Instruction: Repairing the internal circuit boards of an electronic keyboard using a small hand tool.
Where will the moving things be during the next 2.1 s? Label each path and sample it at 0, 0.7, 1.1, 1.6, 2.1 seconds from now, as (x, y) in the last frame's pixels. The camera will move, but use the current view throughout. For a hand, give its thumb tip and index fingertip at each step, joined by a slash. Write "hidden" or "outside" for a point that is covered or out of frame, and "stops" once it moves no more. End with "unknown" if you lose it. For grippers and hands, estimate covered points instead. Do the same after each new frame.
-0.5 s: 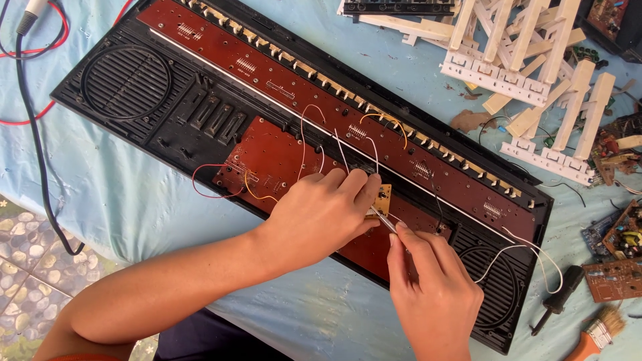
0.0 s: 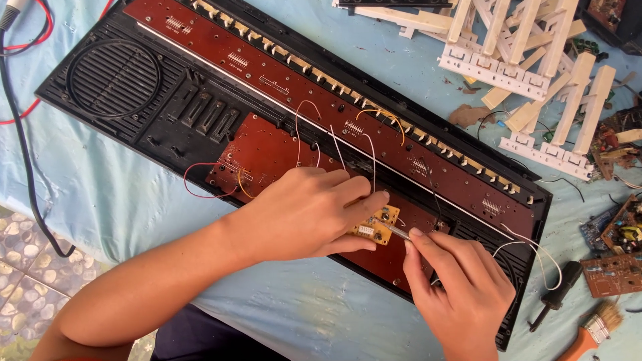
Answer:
right hand: (412, 238)/(413, 233) (402, 251)/(406, 242) (410, 246)/(408, 245) (398, 248)/(405, 239) (405, 244)/(408, 238)

